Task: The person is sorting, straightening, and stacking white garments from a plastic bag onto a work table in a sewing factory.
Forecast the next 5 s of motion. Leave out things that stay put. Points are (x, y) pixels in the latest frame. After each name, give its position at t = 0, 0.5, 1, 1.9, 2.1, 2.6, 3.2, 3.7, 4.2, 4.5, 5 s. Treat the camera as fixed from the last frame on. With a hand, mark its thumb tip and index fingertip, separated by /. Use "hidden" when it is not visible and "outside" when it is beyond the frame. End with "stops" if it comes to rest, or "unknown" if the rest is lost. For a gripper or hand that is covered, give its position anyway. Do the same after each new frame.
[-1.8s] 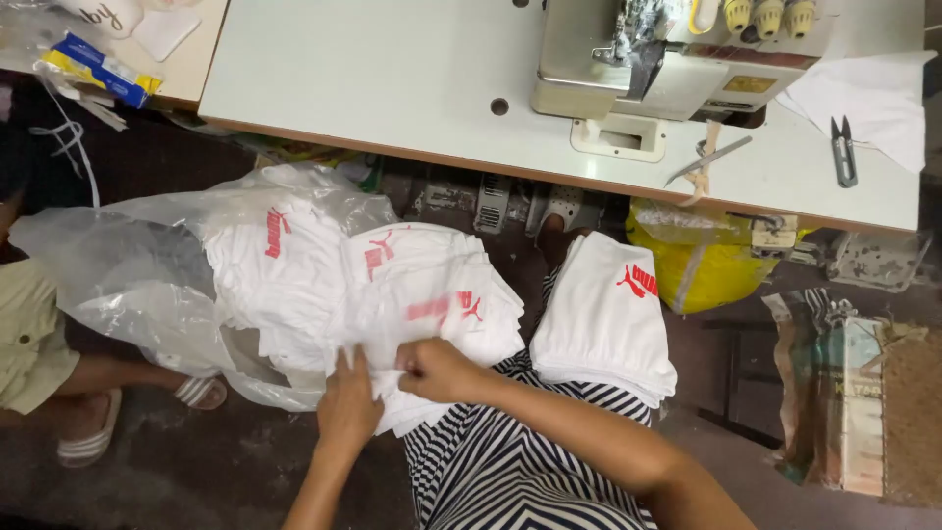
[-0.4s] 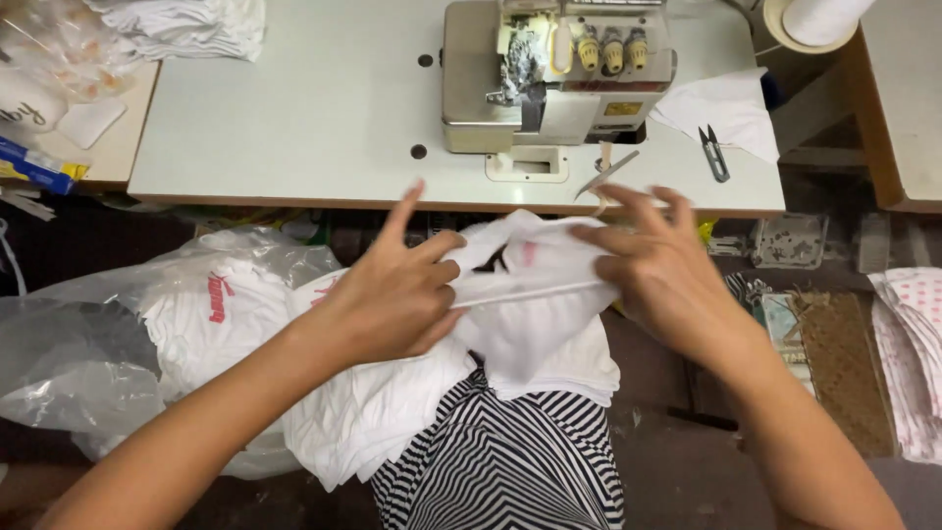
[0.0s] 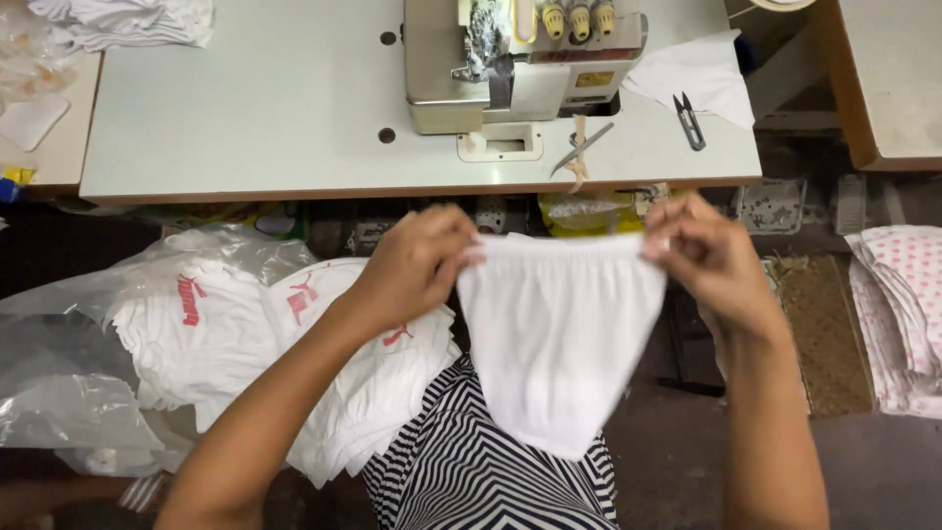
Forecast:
white briefs with red logo: (556, 336) (531, 255) (465, 287) (465, 287) (465, 287) (465, 287) (465, 287) (465, 287) hidden hidden hidden
white briefs with red logo: (390, 368) (390, 368) (329, 355) (299, 397) (338, 187) (437, 253) (463, 254) (542, 325) (538, 247) (527, 283) (520, 306)
white briefs with red logo: hidden hidden hidden (353, 375) (353, 375) (353, 375) (353, 375) (353, 375) (353, 375) (353, 375) (361, 353)
left hand: (478, 253)/(472, 256) (488, 338)/(485, 336) (355, 446)/(345, 431) (385, 383)/(388, 404) (357, 289)/(329, 304) (395, 284)/(372, 294) (428, 320)/(411, 310) (474, 300)/(484, 287) (483, 319)/(476, 322) (481, 342)/(463, 321) (365, 453)/(359, 426)
right hand: (643, 256)/(641, 248) (610, 346)/(596, 342) (401, 392)/(384, 394) (483, 386)/(469, 372) (541, 262)/(514, 231) (544, 313)/(536, 263) (560, 234)/(558, 254) (658, 301)/(654, 295) (629, 335)/(610, 326) (610, 341)/(604, 333) (506, 317)/(498, 309)

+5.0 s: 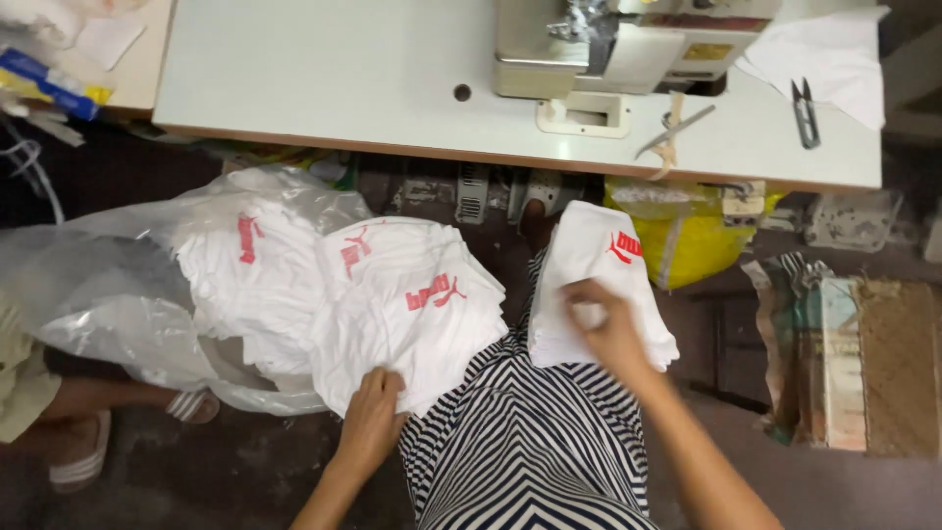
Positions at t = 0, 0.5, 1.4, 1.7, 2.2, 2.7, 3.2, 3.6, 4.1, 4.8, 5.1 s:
white briefs with red logo: (419, 324) (378, 358) (472, 292) (613, 262) (804, 373) (673, 246) (611, 286) stops
white briefs with red logo: hidden hidden hidden (430, 357) (430, 357) (430, 357) (409, 331) (374, 340) (504, 465) (518, 297) (730, 303)
left hand: (402, 416)/(400, 390) (339, 346)/(338, 339) (432, 250)/(389, 260) (486, 276)/(461, 259) (625, 257)/(615, 234) (575, 305)/(572, 308) (385, 397)/(384, 382) (344, 366)/(322, 339) (407, 346)/(415, 337) (451, 258)/(421, 264) (499, 278)/(477, 271)
right hand: (568, 307)/(561, 297) (390, 352)/(385, 333) (570, 254)/(554, 214) (681, 256)/(682, 268) (837, 257)/(835, 289) (710, 341)/(693, 329) (472, 347)/(449, 343) (399, 352)/(393, 331) (581, 390)/(566, 368) (567, 269)/(535, 225) (716, 247)/(698, 258)

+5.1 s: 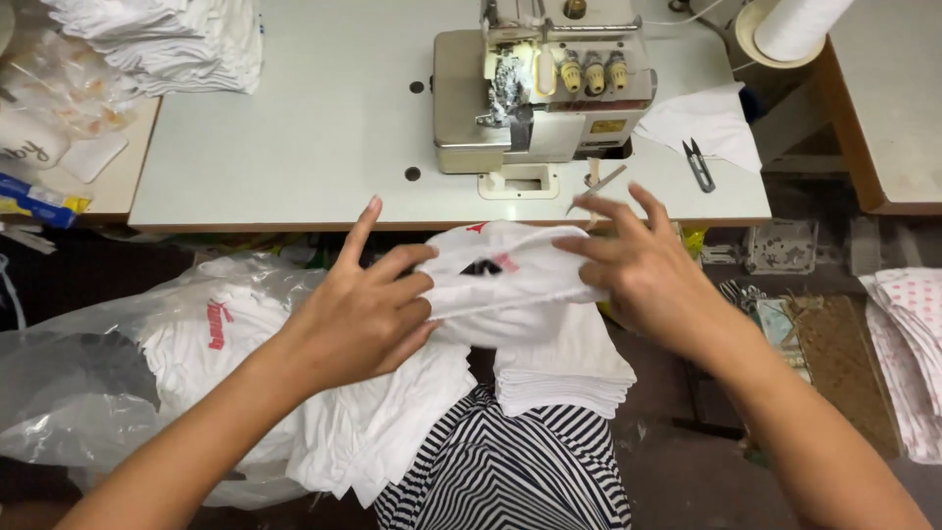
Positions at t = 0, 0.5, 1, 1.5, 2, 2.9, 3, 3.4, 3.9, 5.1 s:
white briefs with red logo: (508, 283) (616, 324) (548, 293) (530, 320) (530, 320) (530, 320) (530, 320) (530, 320) hidden hidden
white briefs with red logo: (380, 409) (380, 409) (380, 409) (378, 370) (371, 372) (445, 246) (370, 225) (485, 296) (602, 338) (539, 302)
pile of white briefs: (375, 415) (375, 415) (375, 415) (375, 415) (375, 415) (375, 415) (375, 415) (375, 415) (375, 415) (339, 337)
left hand: (431, 316)/(412, 314) (515, 267)/(521, 261) (494, 364)/(503, 360) (378, 442)/(371, 429) (373, 453)/(374, 444) (391, 360)/(365, 362) (350, 317)/(324, 320) (427, 324)/(417, 315) (532, 265)/(537, 263) (352, 334)/(332, 299)
right hand: (614, 273)/(601, 284) (686, 297)/(685, 288) (641, 368)/(623, 356) (475, 367)/(439, 364) (389, 425)/(390, 431) (497, 284)/(496, 271) (513, 276)/(499, 246) (572, 282)/(581, 299) (699, 276)/(697, 265) (566, 321)/(541, 320)

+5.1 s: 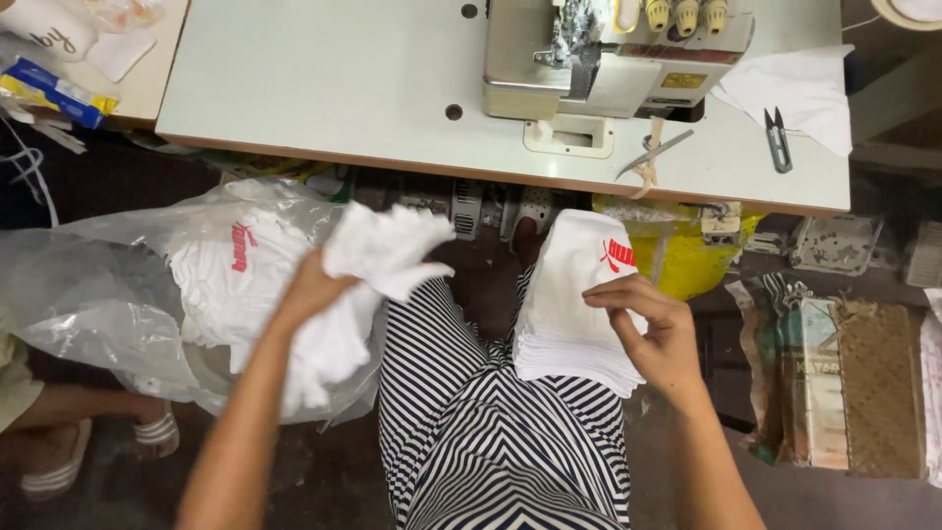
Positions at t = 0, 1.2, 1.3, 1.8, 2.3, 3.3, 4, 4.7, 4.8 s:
pile of white briefs: (361, 287) (420, 345) stops
white briefs with red logo: hidden (380, 311) (404, 301) (526, 192) (572, 299) (674, 240) (601, 284) stops
white briefs with red logo: hidden hidden hidden (434, 372) (434, 372) (434, 372) (409, 304) (392, 296) (438, 351)
left hand: (375, 286)/(357, 247) (362, 341)/(343, 313) (377, 317)/(385, 300) (434, 296)/(399, 298) (481, 288)/(447, 282) (564, 295)/(568, 301) (411, 370)/(408, 368) (361, 317)/(390, 283) (353, 326)/(394, 311)
right hand: (610, 308)/(584, 304) (412, 323)/(399, 301) (444, 282)/(434, 264) (564, 292)/(563, 274) (629, 235)/(617, 258) (712, 329)/(706, 324) (422, 362)/(412, 361) (447, 263)/(433, 255) (462, 271)/(446, 264)

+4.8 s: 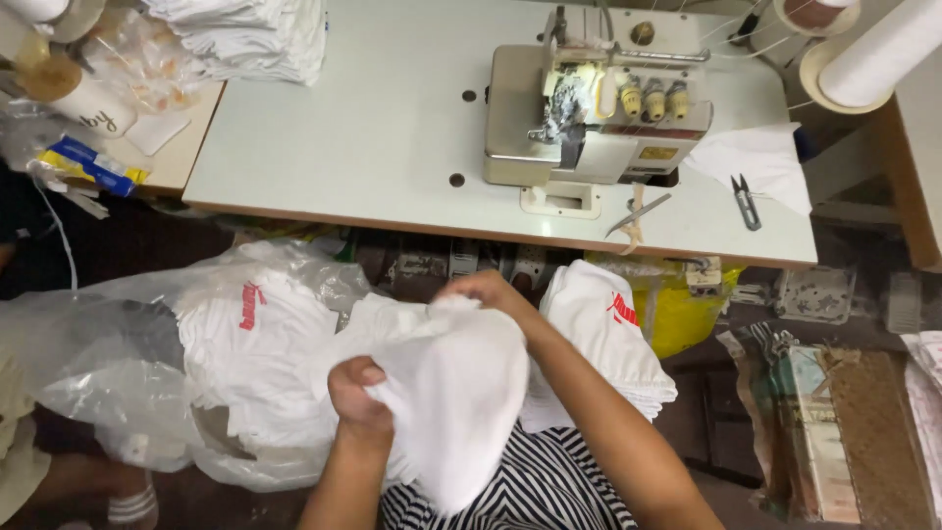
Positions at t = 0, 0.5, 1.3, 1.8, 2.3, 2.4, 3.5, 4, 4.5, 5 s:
white briefs with red logo: (453, 390) (449, 309) (704, 421) (673, 277) (624, 328) stops
white briefs with red logo: hidden (428, 383) (428, 383) (428, 383) (424, 365) (423, 359) (450, 370) (470, 370) (660, 341) (744, 248)
left hand: (363, 376)/(403, 360) (385, 309)/(345, 317) (559, 330)/(560, 322) (590, 333)/(587, 329) (404, 433)/(406, 420) (404, 427)/(406, 413) (477, 389)/(473, 358) (474, 304)/(442, 309) (492, 332)/(482, 322) (632, 261)/(639, 241)
right hand: (465, 323)/(449, 316) (542, 324)/(526, 294) (795, 389)/(775, 368) (728, 362)/(728, 350) (504, 403)/(478, 393) (456, 415)/(436, 405) (541, 445)/(529, 431) (533, 308)/(479, 267) (819, 365)/(775, 371) (807, 300)/(835, 276)

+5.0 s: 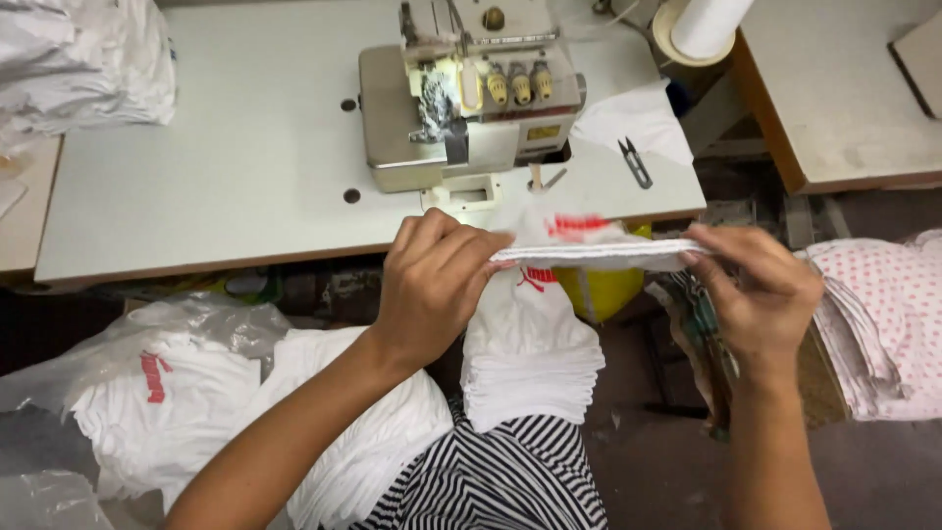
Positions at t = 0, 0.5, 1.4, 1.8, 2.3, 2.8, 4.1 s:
white briefs with red logo: (574, 236) (507, 306) (452, 346) (452, 346) (452, 346) (452, 346) hidden
white briefs with red logo: (368, 412) (368, 412) (323, 398) (355, 397) (353, 242) (379, 355) (530, 304)
left hand: (509, 255)/(507, 235) (450, 397)/(455, 356) (328, 465)/(327, 459) (295, 395)/(330, 349) (279, 382)/(249, 371) (350, 408)/(326, 409) (476, 385)/(478, 379)
right hand: (680, 256)/(697, 229) (600, 384)/(572, 358) (347, 444)/(349, 433) (371, 328)/(362, 315) (444, 255)/(423, 237) (476, 306)/(472, 315) (609, 370)/(595, 365)

